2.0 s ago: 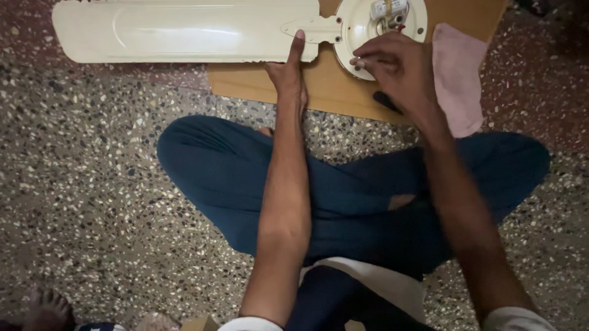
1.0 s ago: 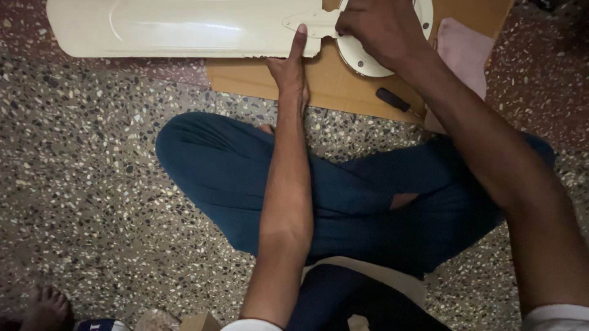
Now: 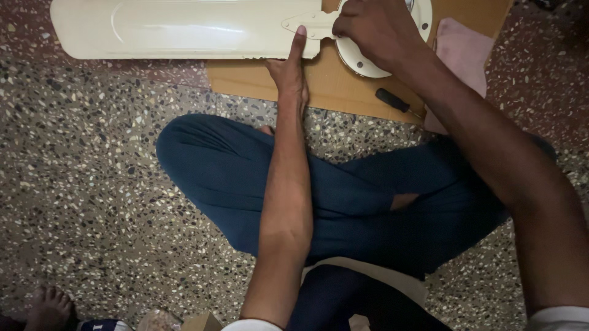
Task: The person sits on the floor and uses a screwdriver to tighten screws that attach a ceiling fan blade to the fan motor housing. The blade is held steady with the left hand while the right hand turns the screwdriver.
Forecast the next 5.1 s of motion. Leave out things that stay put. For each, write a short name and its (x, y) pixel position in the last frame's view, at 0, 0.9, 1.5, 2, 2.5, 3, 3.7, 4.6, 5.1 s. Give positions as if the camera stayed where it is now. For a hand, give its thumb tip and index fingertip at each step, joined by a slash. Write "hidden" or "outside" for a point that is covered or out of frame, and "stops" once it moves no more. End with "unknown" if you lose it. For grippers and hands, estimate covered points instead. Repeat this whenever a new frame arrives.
black-handled screwdriver: (395, 101) (395, 101) (395, 98) (417, 28) (365, 11) (360, 12) (357, 14) (351, 19) (352, 18)
left hand: (302, 32)/(286, 23) (303, 32)/(282, 24) (301, 31)/(284, 22) (302, 32)/(284, 23) (302, 31)/(285, 23) (303, 32)/(277, 24) (301, 32)/(274, 23) (300, 31)/(280, 21) (301, 31)/(281, 23)
right hand: (345, 31)/(343, 31) (353, 26)/(349, 17) (396, 111)/(400, 93) (418, 48)/outside (380, 5)/outside (372, 9)/outside (364, 17)/outside (356, 23)/(369, 10) (356, 23)/(369, 10)

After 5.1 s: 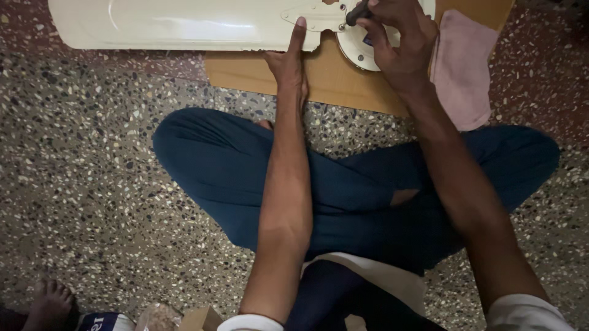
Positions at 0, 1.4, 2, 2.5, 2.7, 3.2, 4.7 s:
right hand: (360, 18)/(374, 5) (352, 14)/(364, 6) (355, 17)/(366, 2) (353, 18)/(360, 8) (352, 21)/(361, 13) (360, 19)/(361, 11) (366, 27)/(386, 9)

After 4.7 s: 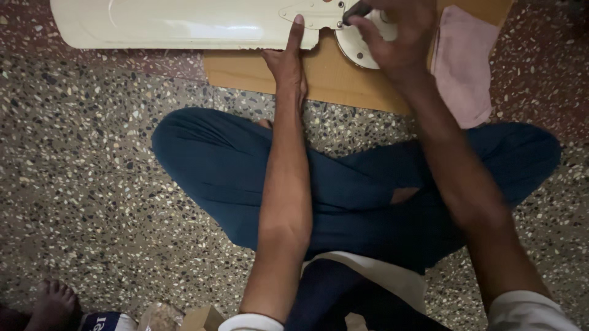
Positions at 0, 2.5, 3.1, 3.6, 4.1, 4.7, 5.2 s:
black-handled screwdriver: (354, 13) (356, 69) stops

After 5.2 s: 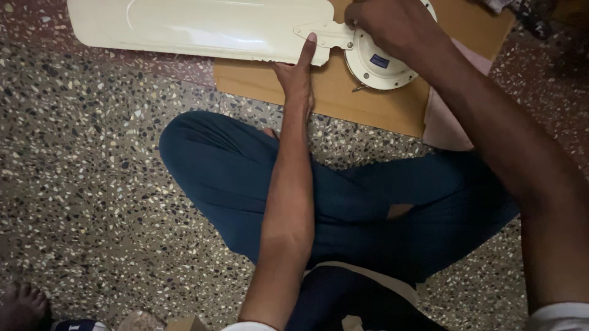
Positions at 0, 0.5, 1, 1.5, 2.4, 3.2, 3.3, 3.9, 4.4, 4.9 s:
black-handled screwdriver: (360, 88) (360, 88) (360, 88) (382, 94) (389, 122) (386, 70) (383, 59) (385, 51) (382, 49) (367, 35)
right hand: (362, 24)/(352, 16) (359, 23)/(350, 15) (362, 71)/(362, 65) (369, 120)/(368, 107) (404, 108)/(398, 103) (385, 80)/(392, 66) (385, 71)/(392, 54) (390, 57)/(400, 41) (381, 55)/(395, 39) (368, 40)/(382, 20)

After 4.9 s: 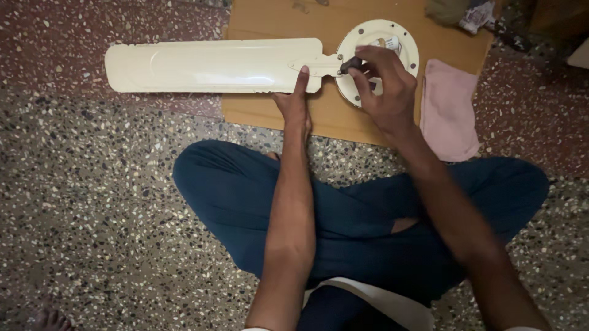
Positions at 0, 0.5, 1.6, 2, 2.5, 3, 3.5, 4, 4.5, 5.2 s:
right hand: (352, 70)/(361, 53) (357, 68)/(353, 62) (347, 68)/(351, 61) (353, 67)/(350, 59) (352, 66)/(350, 60) (356, 65)/(351, 60) (357, 67)/(349, 61) (356, 67)/(346, 59) (353, 69)/(348, 61) (342, 75)/(355, 65)

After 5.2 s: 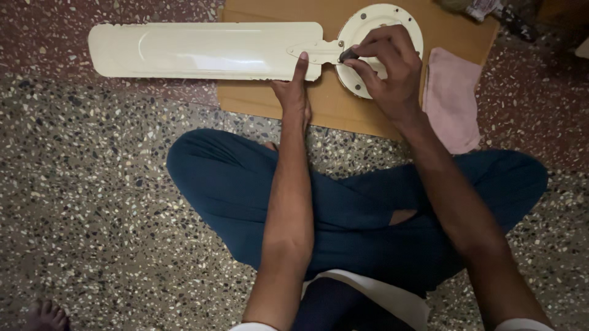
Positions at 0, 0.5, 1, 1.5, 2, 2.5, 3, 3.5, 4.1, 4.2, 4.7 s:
right hand: (346, 62)/(360, 51) (351, 61)/(359, 47) (355, 56)/(350, 47) (351, 59)/(349, 50) (344, 62)/(350, 51) (360, 53)/(355, 46) (351, 56)/(354, 47) (346, 57)/(356, 50) (359, 53)/(351, 40) stops

